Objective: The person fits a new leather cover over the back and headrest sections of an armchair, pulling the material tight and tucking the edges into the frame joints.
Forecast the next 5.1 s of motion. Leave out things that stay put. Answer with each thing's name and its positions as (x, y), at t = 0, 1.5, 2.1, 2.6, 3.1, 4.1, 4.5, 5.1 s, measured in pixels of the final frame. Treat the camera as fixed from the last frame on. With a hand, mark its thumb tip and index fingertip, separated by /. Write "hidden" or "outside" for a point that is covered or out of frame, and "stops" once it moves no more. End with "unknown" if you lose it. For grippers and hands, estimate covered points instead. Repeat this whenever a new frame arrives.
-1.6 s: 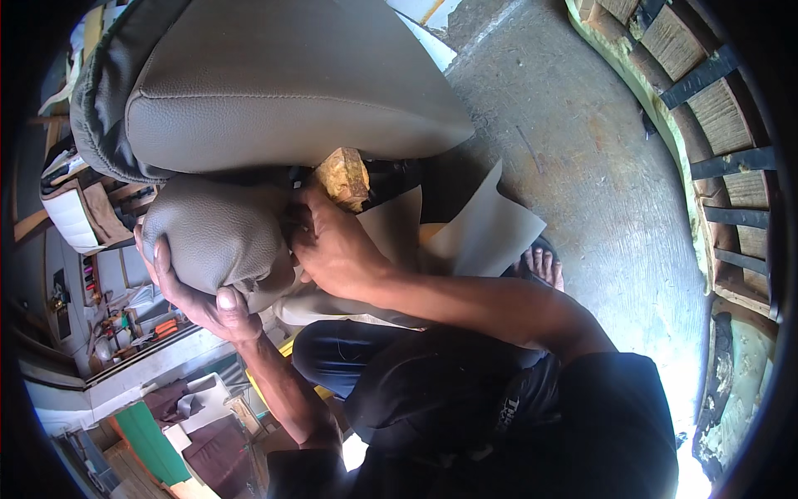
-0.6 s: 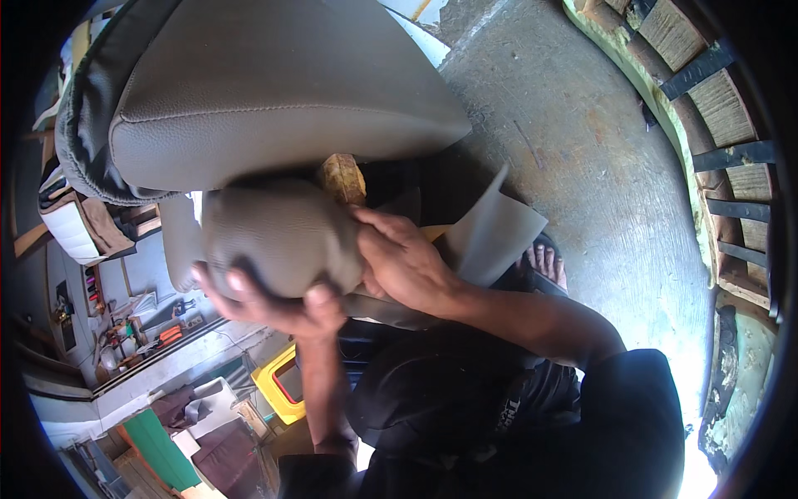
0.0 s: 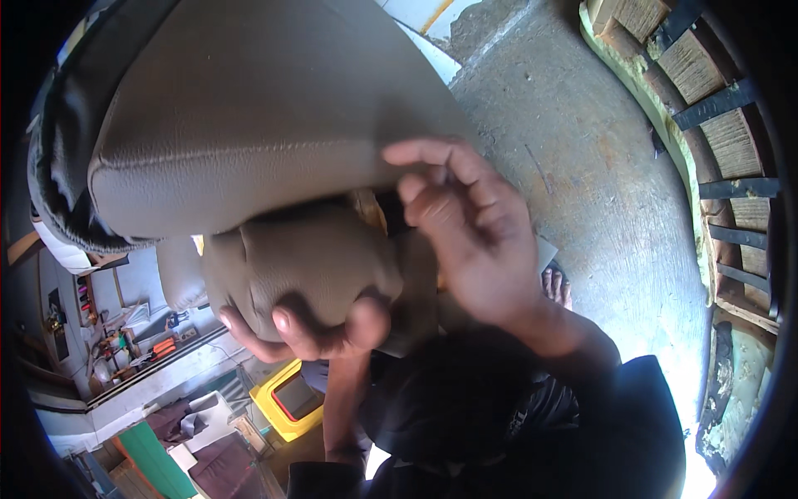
taupe leather seat cushion cover: (274, 268) (204, 302) (202, 299) (221, 297) (281, 263) (243, 281) (240, 281) (242, 287)
left hand: (357, 255)/(320, 301) (174, 367)/(116, 321) (199, 336)/(118, 315) (222, 344)/(137, 317) (361, 334)/(274, 325) (233, 330)/(218, 312) (232, 310)/(221, 298) (241, 310)/(226, 293)
right hand: (415, 200)/(389, 172) (306, 301)/(305, 250) (270, 257)/(269, 234) (305, 275)/(304, 213) (348, 346)/(349, 221) (292, 314)/(276, 260) (318, 299)/(280, 234) (338, 296)/(280, 268)

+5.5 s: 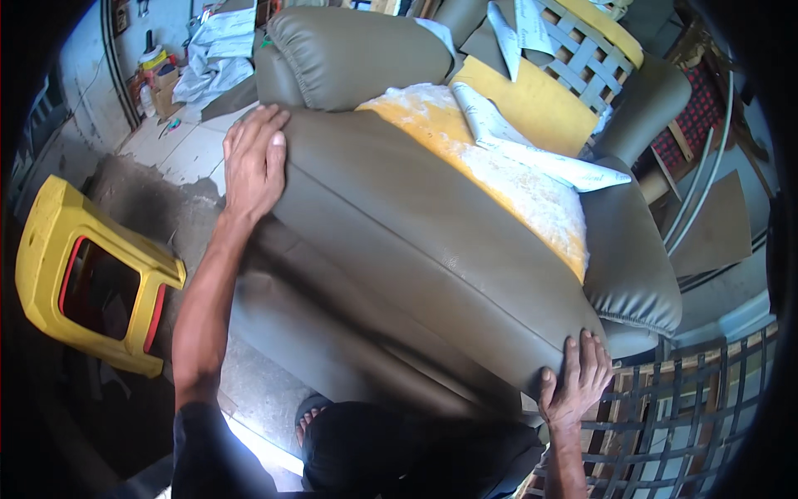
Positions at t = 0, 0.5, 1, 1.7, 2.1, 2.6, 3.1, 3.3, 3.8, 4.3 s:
taupe leather seat cushion cover: (430, 231) (442, 249) (427, 257) (408, 247) (414, 233) (410, 221) (384, 219) (376, 212) (366, 206) (377, 202)
left hand: (282, 136)/(286, 111) (398, 139)/(381, 130) (443, 173)/(419, 172) (414, 122)/(381, 127) (427, 100)/(386, 107) (269, 120)/(257, 105) (233, 134)/(245, 135) (236, 123)/(242, 125) (249, 122)/(242, 119) (285, 104)/(275, 87)
right hand: (547, 371)/(575, 334) (551, 276)/(561, 259) (497, 217)/(499, 233) (493, 213)/(502, 217) (501, 200)/(510, 216) (504, 203)/(525, 211) (319, 158)/(318, 113) (327, 136)/(331, 117) (348, 122)/(364, 118) (361, 107)/(377, 99)

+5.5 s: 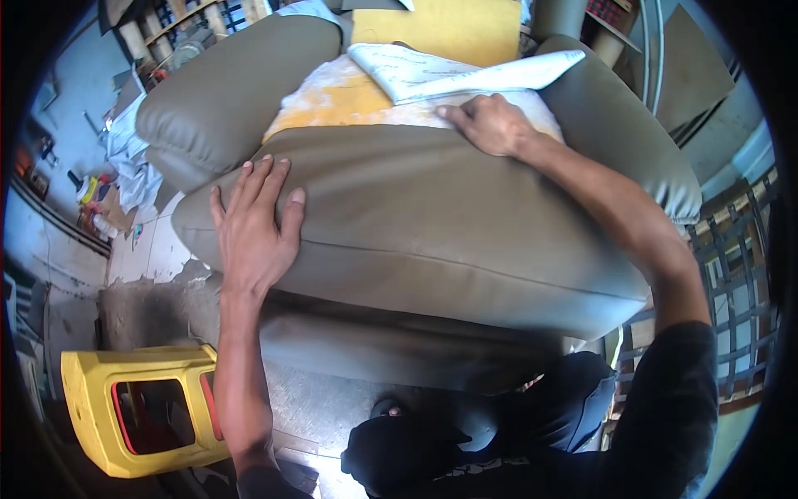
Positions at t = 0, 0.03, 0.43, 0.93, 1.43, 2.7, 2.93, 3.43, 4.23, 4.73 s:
taupe leather seat cushion cover: (411, 225) (415, 225) (423, 224) (401, 228) (388, 246) (445, 261) (481, 283) (471, 289) (485, 208) (485, 208)
left hand: (297, 195)/(282, 162) (323, 192)/(306, 158) (413, 181)/(388, 142) (407, 182)/(399, 150) (338, 155)/(325, 150) (590, 314)/(598, 256) (597, 337)/(620, 269) (612, 311)/(621, 255) (137, 290)/(134, 292) (206, 276)/(219, 275)
right hand: (415, 120)/(446, 131) (422, 123)/(455, 131) (488, 151)/(504, 154) (477, 202)/(472, 158) (502, 192)/(495, 174) (586, 317)/(608, 279) (585, 317)/(569, 298) (576, 335)/(564, 290) (570, 342)/(596, 308) (550, 330)/(562, 312)

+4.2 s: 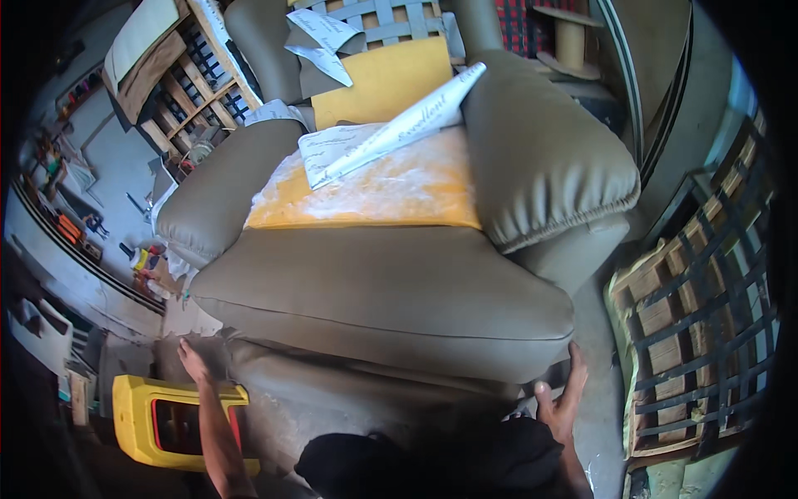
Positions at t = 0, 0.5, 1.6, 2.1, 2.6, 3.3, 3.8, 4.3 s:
taupe leather cover with gathered ends: (368, 389) (375, 385) (470, 364) (471, 367) (468, 365) (466, 368) (479, 385) (493, 429)
recliner footrest with orange panel: hidden hidden hidden hidden hidden hidden (504, 310) (484, 340)
left hand: (184, 335)/(183, 336) (241, 328)/(253, 328) (299, 373)/(276, 357) (387, 336)/(403, 315) (416, 364)/(423, 348) (327, 391)/(337, 380) unknown
right hand: (533, 387)/(572, 347) (533, 371)/(553, 351) (598, 313)/(621, 293) (485, 301)/(449, 299) (504, 317)/(502, 309) (621, 308)/(605, 308) (637, 338)/(622, 335) (677, 387)/(664, 383)

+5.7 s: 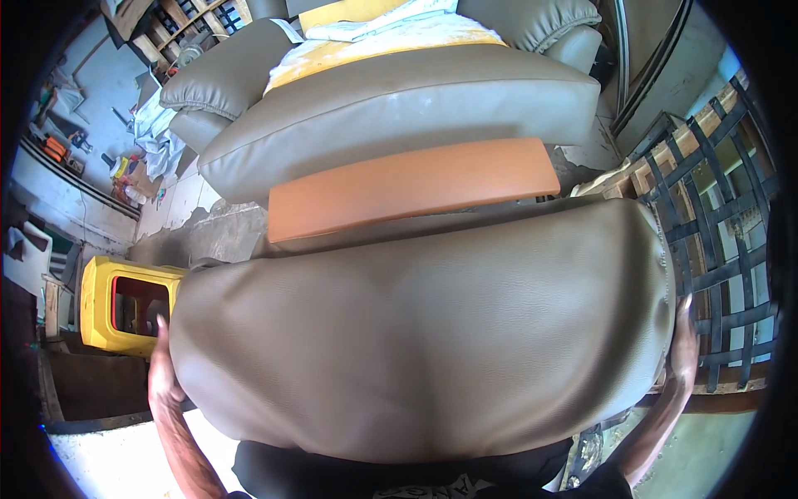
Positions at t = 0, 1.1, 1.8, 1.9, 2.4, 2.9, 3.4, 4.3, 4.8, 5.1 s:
taupe leather cover with gathered ends: (424, 331) (396, 327) (380, 284) (378, 252) (405, 246) (418, 244) (415, 245) (397, 264) (489, 262) (530, 278)
recliner footrest with orange panel: (411, 185) (402, 199) hidden hidden hidden hidden hidden hidden hidden hidden
left hand: (151, 305)/(185, 303) (208, 242)/(203, 249) (157, 222)/(159, 233) (153, 171)/(159, 179) (208, 156)/(198, 165) (205, 160)/(195, 169) (201, 152)/(190, 164) (285, 250)/(284, 205) (246, 254)/(245, 208) (183, 264)/(182, 247)
right hand: (691, 294)/(675, 289) (607, 174)/(607, 168) (667, 140)/(661, 143) (659, 99)/(648, 104) (576, 81)/(588, 83) (568, 82)/(585, 81) (568, 75)/(585, 77) (507, 205)/(505, 153) (668, 211)/(662, 195) (667, 313)/(664, 305)

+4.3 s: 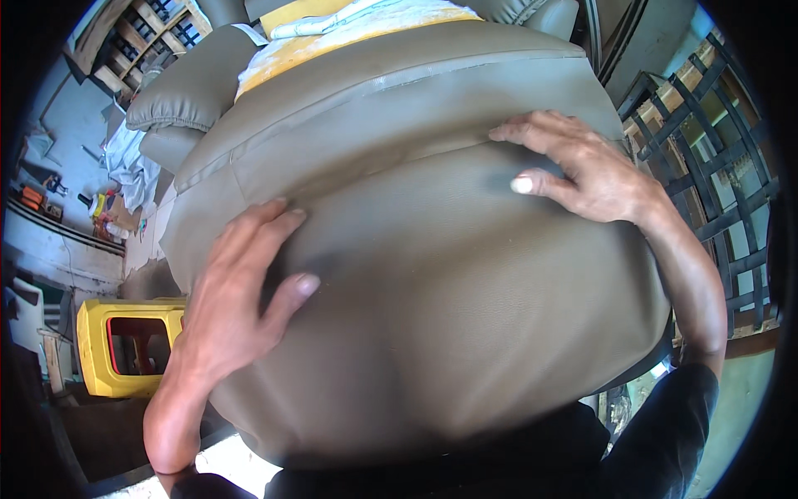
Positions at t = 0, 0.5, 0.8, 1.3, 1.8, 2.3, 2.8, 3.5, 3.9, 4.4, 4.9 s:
taupe leather cover with gathered ends: (418, 256) (519, 241) (557, 252) (556, 252) (553, 269) (462, 274) (426, 302) (394, 304) (389, 316) (485, 290) (496, 285)
left hand: (292, 259)/(283, 208) (247, 270)/(239, 219) (180, 291)/(175, 272) (344, 260)/(342, 215) (163, 354)/(154, 336) (220, 406)/(227, 396) (223, 451)/(236, 453) (204, 288)/(231, 294) (198, 290)/(213, 312) (196, 352)/(190, 363) (161, 326)/(159, 316)
right hand: (524, 179)/(511, 126) (678, 171)/(667, 155) (684, 271)/(678, 263) (671, 271)/(650, 282) (698, 308)/(689, 312) (670, 312)/(673, 298) (690, 284)/(687, 282) (692, 210)/(689, 199) (684, 204)/(680, 193) (669, 221)/(677, 219) (671, 229)/(675, 216)

